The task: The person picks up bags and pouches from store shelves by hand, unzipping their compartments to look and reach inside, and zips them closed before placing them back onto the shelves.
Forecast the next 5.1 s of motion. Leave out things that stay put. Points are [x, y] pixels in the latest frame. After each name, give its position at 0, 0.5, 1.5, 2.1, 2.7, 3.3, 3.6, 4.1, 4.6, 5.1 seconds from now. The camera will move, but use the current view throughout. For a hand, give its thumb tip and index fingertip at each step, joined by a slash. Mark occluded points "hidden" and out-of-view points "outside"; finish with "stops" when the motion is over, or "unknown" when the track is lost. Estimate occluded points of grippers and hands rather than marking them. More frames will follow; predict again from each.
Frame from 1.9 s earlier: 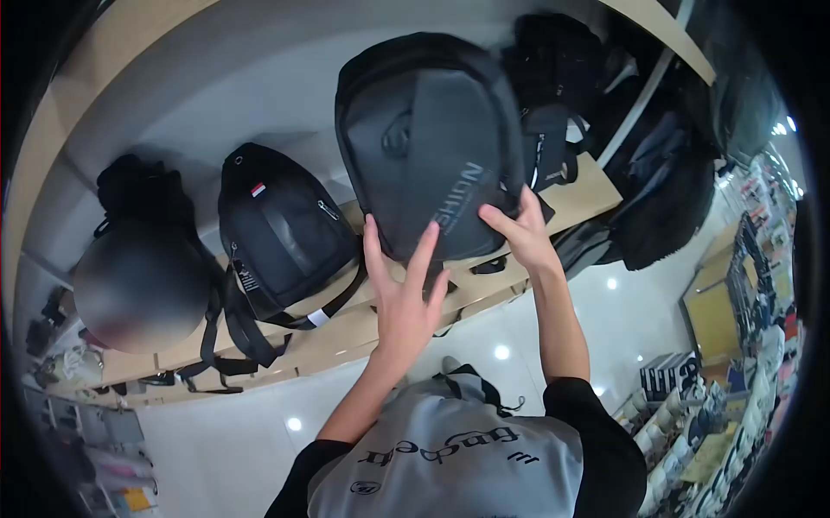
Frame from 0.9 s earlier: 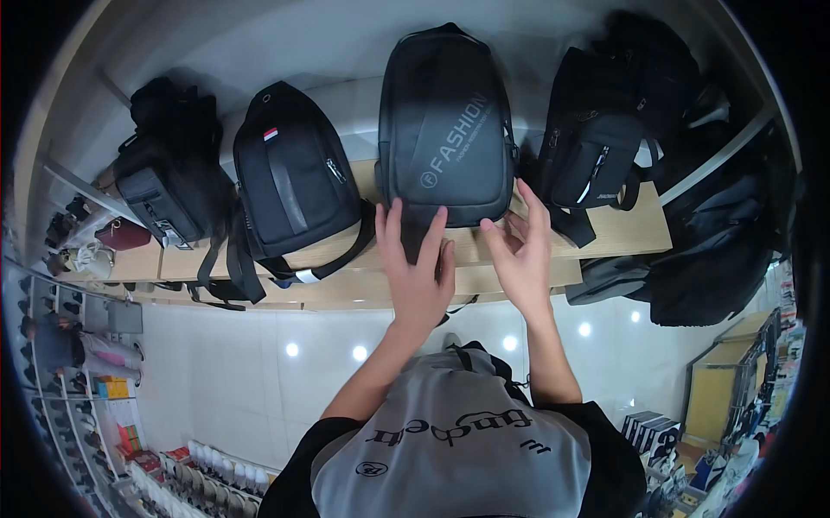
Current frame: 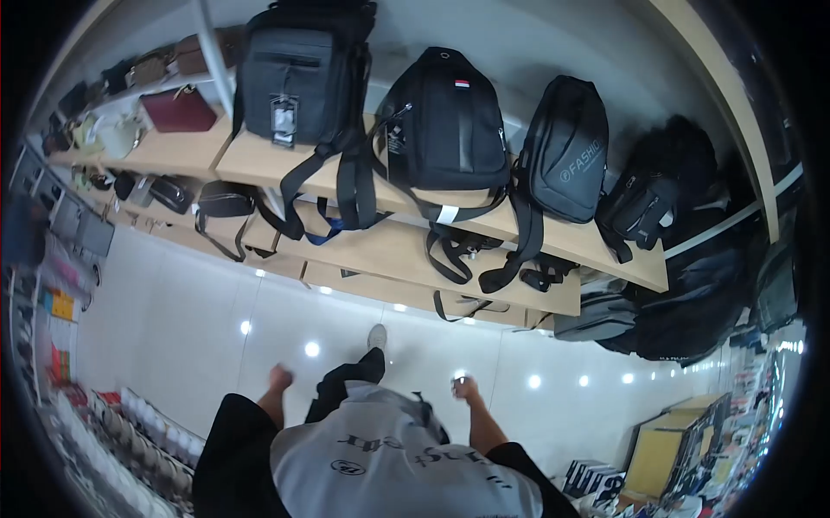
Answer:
beige patterned pouch with brown flap: hidden [96, 90] [96, 90] [96, 90] [96, 90] [95, 92] [82, 77] [44, 160] [51, 219] [51, 230]
left hand: [289, 371]/[284, 371] [250, 407]/[250, 408] [167, 412]/[169, 414] [138, 322]/[140, 326] [117, 267]/[120, 270] [104, 250]/[107, 253] [99, 217]/[100, 218] [44, 178]/[51, 164] [40, 218]/[49, 207] [45, 229]/[54, 213]
right hand: [451, 380]/[450, 382] [398, 465]/[397, 466] [244, 322]/[251, 323] [240, 301]/[246, 305] [66, 131]/[63, 124] [89, 100]/[88, 83] [79, 88]/[75, 71] [35, 177]/[40, 146] [43, 216]/[50, 214] [40, 232]/[42, 222]

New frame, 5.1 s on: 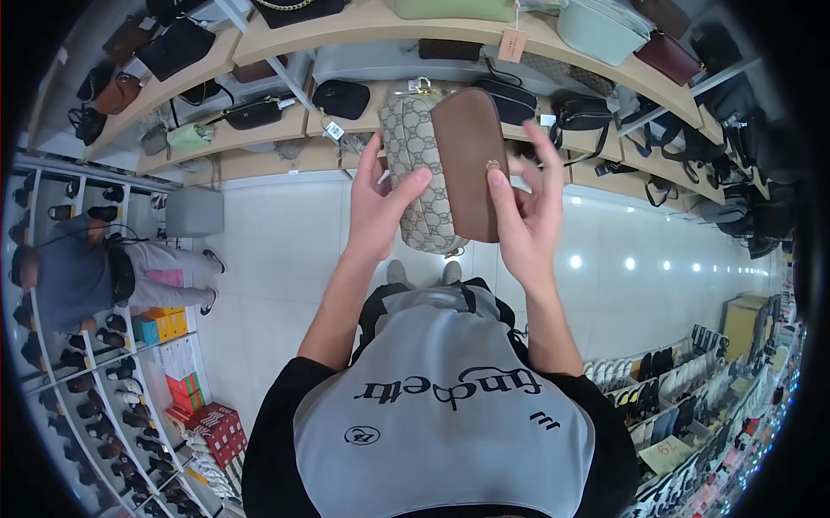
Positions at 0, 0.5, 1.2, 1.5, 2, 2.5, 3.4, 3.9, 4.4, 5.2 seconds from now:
beige patterned pouch with brown flap: [438, 168] [453, 165] [427, 208] [415, 209] [395, 235] [398, 243] [414, 244] [389, 216] [375, 249] [388, 242]
left hand: [425, 169]/[392, 130] [418, 193]/[404, 137] [407, 194]/[415, 175] [342, 190]/[402, 176] [368, 238]/[370, 184] [379, 244]/[383, 189] [374, 225]/[407, 206] [346, 198]/[397, 191] [342, 226]/[385, 222] [350, 224]/[382, 216]
right hand: [499, 175]/[503, 145] [463, 202]/[489, 143] [419, 282]/[481, 202] [409, 282]/[402, 245] [411, 171]/[401, 149] [400, 223]/[403, 209] [453, 217]/[448, 209] [445, 276]/[442, 271] [480, 302]/[481, 299] [500, 301]/[489, 283]

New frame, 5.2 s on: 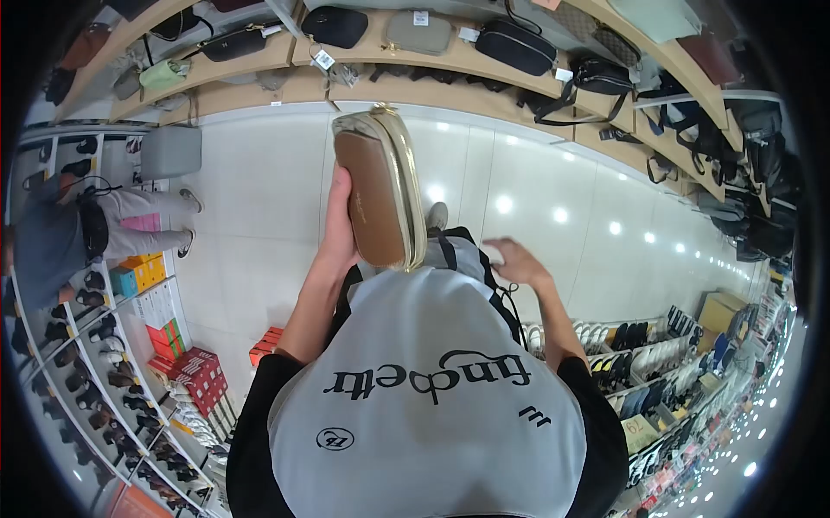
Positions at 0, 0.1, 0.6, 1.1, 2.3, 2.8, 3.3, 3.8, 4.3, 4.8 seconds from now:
beige patterned pouch with brown flap: [380, 190] [390, 202] [382, 187] [386, 159] [455, 143] [455, 142] [463, 143] [479, 143] [423, 112] [386, 110]
left hand: [337, 169]/[375, 160] [349, 176]/[381, 161] [332, 166]/[362, 132] [329, 128]/[389, 113] [405, 151]/[412, 80] [429, 145]/[417, 84] [430, 143]/[416, 83] [431, 129]/[446, 112] [358, 112]/[414, 107] [332, 128]/[378, 101]
right hand: [494, 259]/[484, 238] [480, 197]/[472, 172] [440, 162]/[445, 150] [386, 195]/[424, 102] [489, 161]/[510, 102] [514, 147]/[512, 113] [519, 149]/[517, 112] [515, 157]/[511, 118] [455, 211]/[466, 209] [445, 188]/[448, 177]

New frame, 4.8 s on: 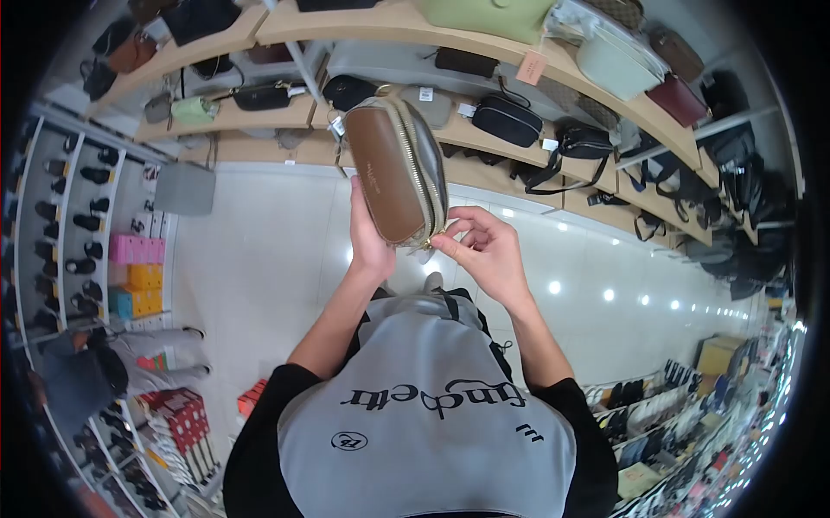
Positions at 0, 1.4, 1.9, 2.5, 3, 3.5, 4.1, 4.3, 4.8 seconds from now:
beige patterned pouch with brown flap: [396, 171] [397, 173] [411, 170] [485, 232] [458, 144] outside outside outside outside
left hand: [353, 181]/[389, 164] [360, 176]/[384, 174] [379, 180]/[397, 170] [456, 205]/[459, 224] [419, 146]/[442, 142] [371, 70]/[383, 73] [347, 76]/[355, 81] [366, 77]/[373, 83] [461, 121]/[463, 129]
right hand: [439, 235]/[442, 228] [430, 243]/[448, 239] [459, 243]/[465, 239] [561, 215]/[569, 202] [463, 185]/[493, 131] outside outside outside [622, 49]/[615, 39]

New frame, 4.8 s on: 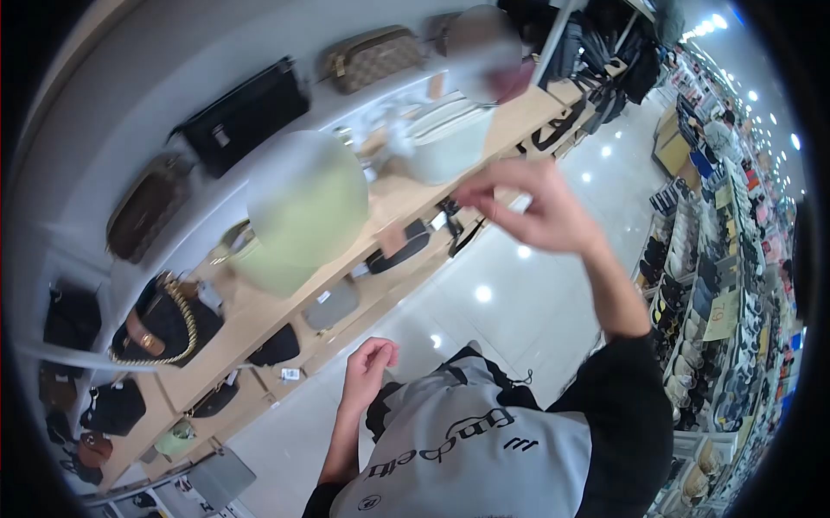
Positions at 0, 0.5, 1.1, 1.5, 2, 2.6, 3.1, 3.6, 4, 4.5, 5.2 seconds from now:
navy blue zippered shoulder bag: hidden [516, 3] [516, 3] [516, 3] [516, 3] [516, 3] outside [596, 27] [684, 97] [628, 102] [616, 116]
left hand: [389, 347]/[396, 349] [570, 282]/[570, 289] [575, 182]/[575, 187] [571, 135]/[571, 138] [575, 72]/[569, 56] [569, 65]/[541, 50] [568, 67]/[539, 54] [568, 63]/[544, 52] [573, 63]/[551, 48] [613, 84]/[600, 74] [619, 111]/[614, 108]
right hand: [482, 203]/[465, 194] [580, 278]/[573, 274] [583, 185]/[574, 179] [589, 111]/[583, 106] [601, 69]/[600, 53] [564, 4]/outside outside [616, 22]/[607, 18] [670, 83]/[663, 76] [642, 86]/[634, 85] [635, 124]/[638, 121]

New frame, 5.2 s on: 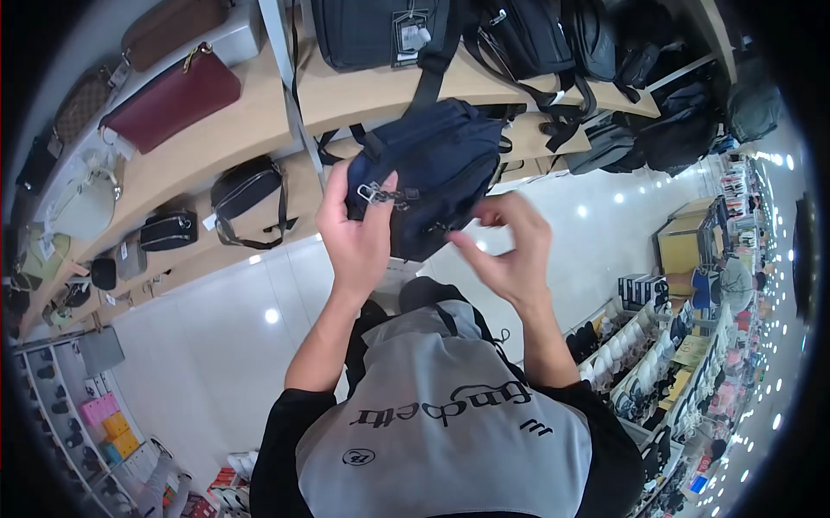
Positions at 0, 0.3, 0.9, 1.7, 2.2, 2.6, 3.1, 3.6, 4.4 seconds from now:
navy blue zippered shoulder bag: [423, 179] [430, 217] [423, 291] [378, 320] [387, 321] [395, 325] [385, 332] [364, 337] [357, 353]
left hand: [391, 176]/[381, 163] [390, 231]/[372, 214] [416, 331]/[401, 322] [384, 362]/[334, 361] [400, 359]/[344, 342] [401, 357]/[351, 349] [396, 361]/[344, 354] [379, 380]/[321, 370] [354, 380]/[321, 375]
right hand: [457, 224]/[482, 219] [500, 229]/[501, 231] [472, 312]/[474, 247] [436, 354]/[440, 292] [435, 342]/[436, 292] [409, 389]/[420, 358] [412, 354]/[414, 348] [431, 306]/[421, 288] [426, 372]/[412, 318]

